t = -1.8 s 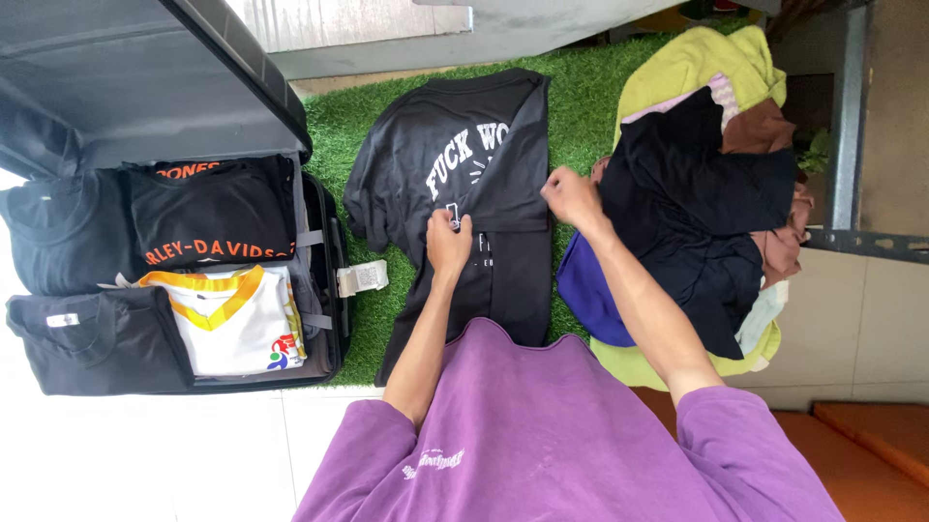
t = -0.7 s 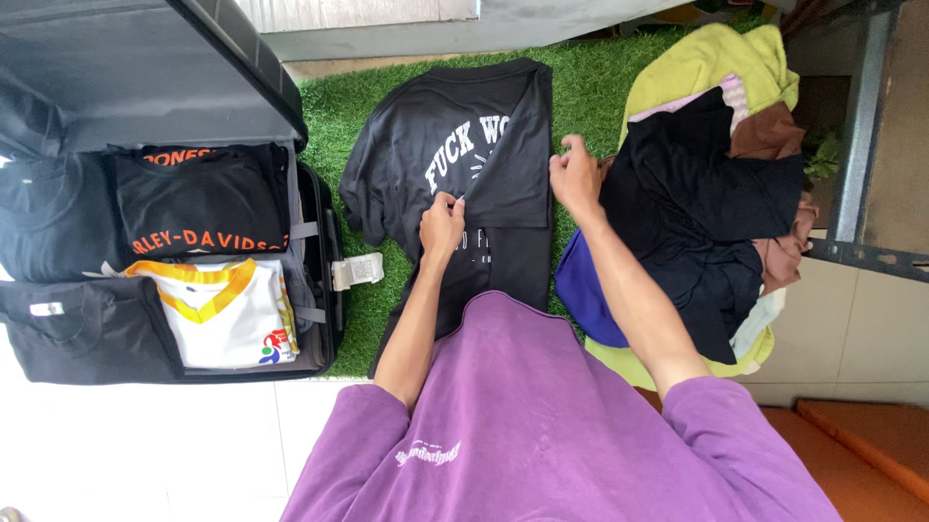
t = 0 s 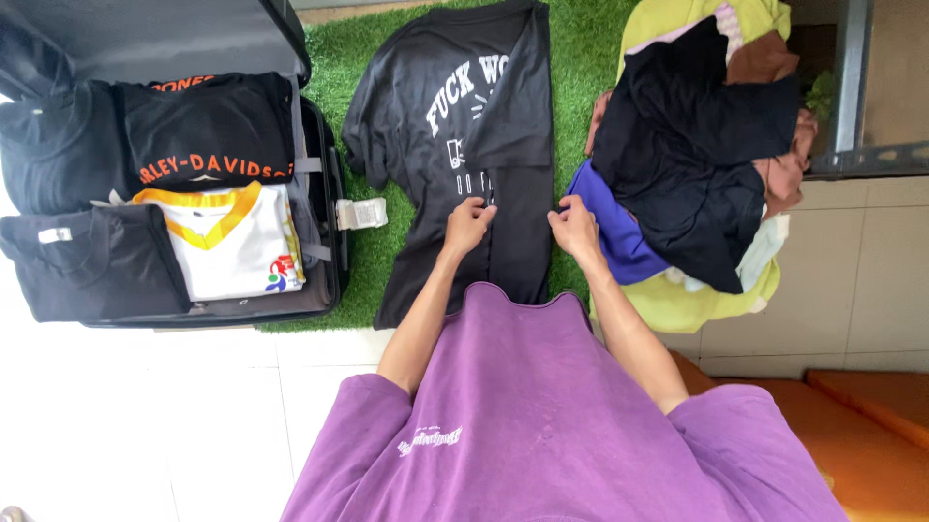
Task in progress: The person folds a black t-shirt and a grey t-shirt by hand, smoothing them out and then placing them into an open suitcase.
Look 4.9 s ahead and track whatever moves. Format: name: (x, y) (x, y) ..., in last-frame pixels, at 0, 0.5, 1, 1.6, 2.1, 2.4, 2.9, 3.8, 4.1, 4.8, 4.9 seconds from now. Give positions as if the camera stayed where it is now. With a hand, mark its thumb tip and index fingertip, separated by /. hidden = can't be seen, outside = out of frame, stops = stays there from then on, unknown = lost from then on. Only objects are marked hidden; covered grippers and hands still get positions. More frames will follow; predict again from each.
black t-shirt with white lettering: (479, 157) (476, 152) (475, 158) (474, 159) (472, 164) (467, 170) (482, 168) (489, 166) (513, 183) (504, 184) (503, 186)
left hand: (492, 208)/(481, 201) (500, 203)/(492, 196) (492, 243)/(479, 244) (490, 285)/(479, 284) (476, 296)/(467, 287) (429, 282)/(416, 270) (422, 277)/(398, 262) (464, 306)/(454, 287) (499, 308)/(484, 289) (532, 332)/(518, 304) (531, 339)/(532, 320)
right hand: (551, 214)/(564, 203) (544, 243)/(554, 240) (536, 282)/(543, 279) (539, 304)/(554, 285) (544, 319)/(549, 310) (549, 278)/(559, 278) (436, 197)/(415, 181) (388, 137)/(375, 96) (481, 92)/(472, 52) (518, 233)/(538, 220) (514, 255)/(536, 233)

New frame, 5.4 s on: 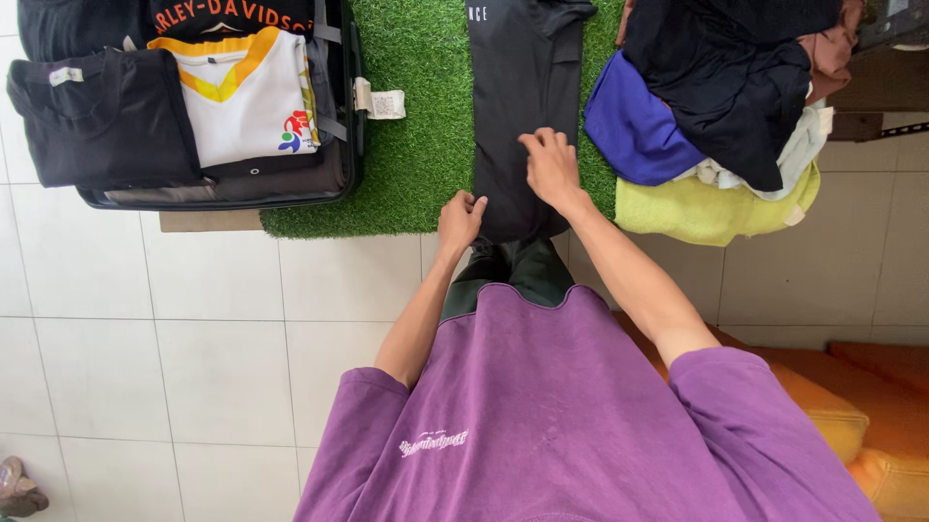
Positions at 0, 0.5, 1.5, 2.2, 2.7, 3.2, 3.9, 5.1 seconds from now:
left hand: (483, 200)/(471, 202) (490, 223)/(477, 218) (474, 200)/(466, 198) (460, 87)/(450, 81) (461, 19)/outside outside outside outside/(493, 42)
right hand: (532, 159)/(524, 138) (532, 200)/(560, 175) (562, 194)/(579, 170) (576, 93)/(584, 83) (535, 45)/(530, 12) (567, 15)/outside outside (527, 76)/(504, 30)

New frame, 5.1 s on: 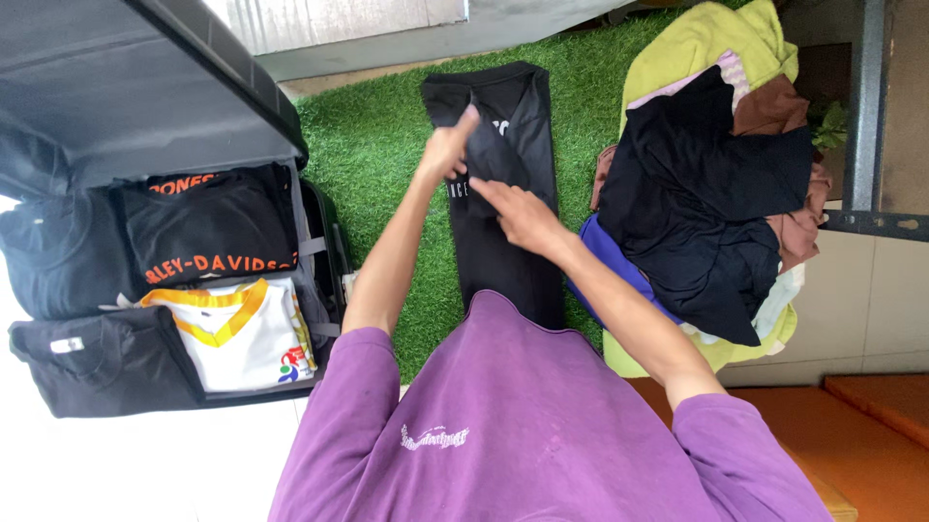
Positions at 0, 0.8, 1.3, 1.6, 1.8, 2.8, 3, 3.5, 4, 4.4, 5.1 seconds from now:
left hand: (473, 115)/(465, 152) (466, 208)/(456, 211) (449, 203)/(439, 204) (439, 127)/(429, 114) (446, 116)/(435, 114) (472, 134)/(450, 101) (468, 131)/(446, 100) (437, 101)/(429, 93) (442, 114)/(430, 109) (461, 161)/(440, 132) (501, 311)/(487, 282)
right hand: (505, 218)/(477, 180) (540, 221)/(537, 212) (544, 210)/(550, 196) (533, 208)/(539, 194) (534, 205)/(539, 198) (484, 217)/(488, 183) (490, 222)/(495, 192) (542, 93)/(552, 81) (551, 96)/(553, 88) (533, 181)/(539, 151) (513, 303)/(514, 275)

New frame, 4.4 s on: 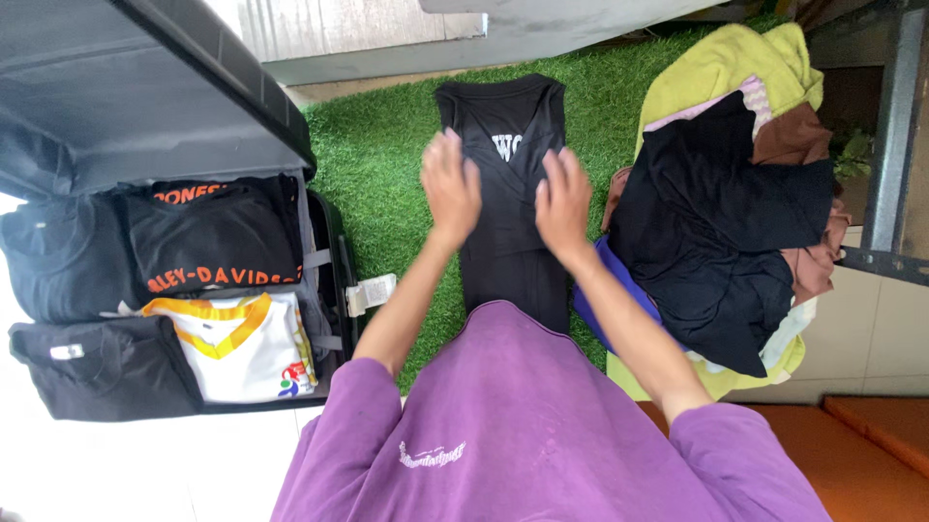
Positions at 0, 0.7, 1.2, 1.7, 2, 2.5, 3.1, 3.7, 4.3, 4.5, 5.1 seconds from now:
black t-shirt with white lettering: (511, 218) (511, 230) (508, 244) (510, 226) (507, 223) (508, 219) (503, 227) (501, 243) (506, 235) (505, 226) (501, 239)
left hand: (470, 164)/(451, 134) (504, 317)/(492, 287) (492, 368)/(464, 334) (478, 345)/(465, 342) (477, 354)/(461, 338) (469, 331)/(456, 314) (451, 325)/(444, 293) (448, 353)/(468, 334) (475, 322)/(482, 323) (481, 327)/(476, 328) (473, 356)/(465, 357)
right hand: (542, 187)/(551, 157) (517, 310)/(519, 282) (542, 334)/(557, 310) (556, 344)/(567, 333) (555, 339)/(558, 335) (551, 320)/(562, 300) (560, 309)/(566, 289) (567, 336)/(546, 321) (558, 318)/(552, 317) (557, 323)/(562, 321) (555, 337)/(554, 324)

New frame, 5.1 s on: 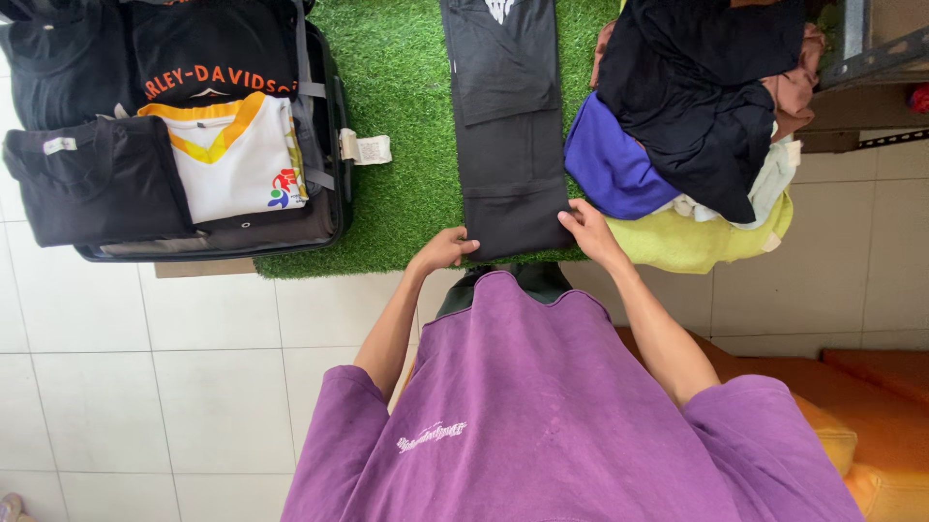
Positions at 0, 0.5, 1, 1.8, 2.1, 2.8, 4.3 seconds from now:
black t-shirt with white lettering: (507, 116) (517, 118) (508, 116) (510, 103) (508, 102) (511, 93) (511, 104)
left hand: (477, 245)/(469, 249) (484, 251)/(472, 263) (469, 234)/(466, 228) (510, 223)/(503, 190) (500, 217)/(479, 185) (483, 227)/(470, 224) (461, 212)/(464, 217)
right hand: (558, 217)/(557, 210) (570, 247)/(591, 254) (569, 231)/(575, 231) (510, 225)/(501, 198) (529, 221)/(534, 191) (560, 210)/(573, 203) (574, 201)/(574, 196)

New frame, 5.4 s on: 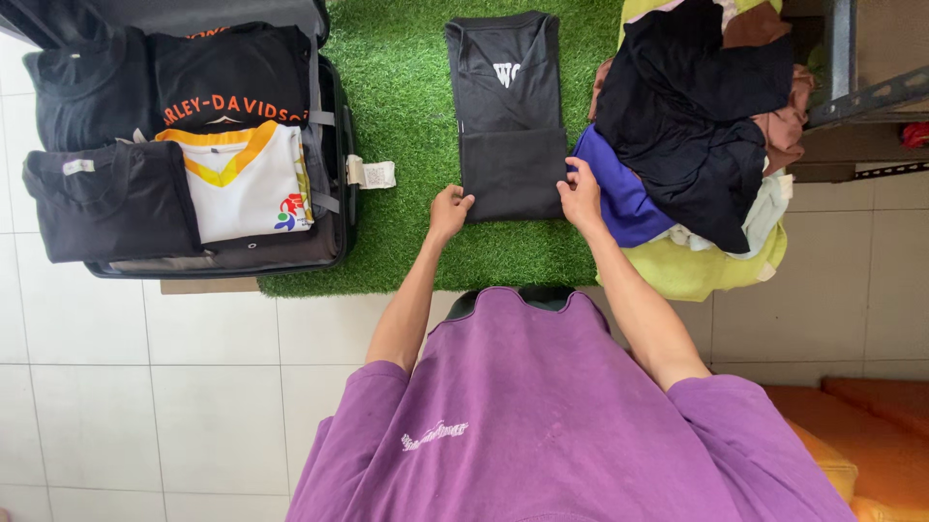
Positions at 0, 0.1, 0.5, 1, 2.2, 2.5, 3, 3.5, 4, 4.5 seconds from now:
black t-shirt with white lettering: (508, 120) (508, 121) (508, 118) (507, 125) (509, 168) (507, 174) (507, 179) stops
left hand: (471, 197)/(465, 194) (468, 196)/(462, 194) (471, 170)/(456, 172) (461, 162)/(456, 162) (468, 240)/(460, 242) (473, 224)/(453, 199) (496, 230)/(481, 199) (466, 240)/(455, 234) (465, 242)/(461, 241) (475, 242)/(466, 255)
right hand: (557, 184)/(567, 160) (558, 178)/(566, 155) (551, 166)/(562, 160) (553, 161)/(563, 151) (554, 233)/(564, 232) (546, 231)/(563, 203) (517, 237)/(525, 206) (559, 238)/(568, 225) (563, 239)/(568, 242) (556, 236)/(563, 239)

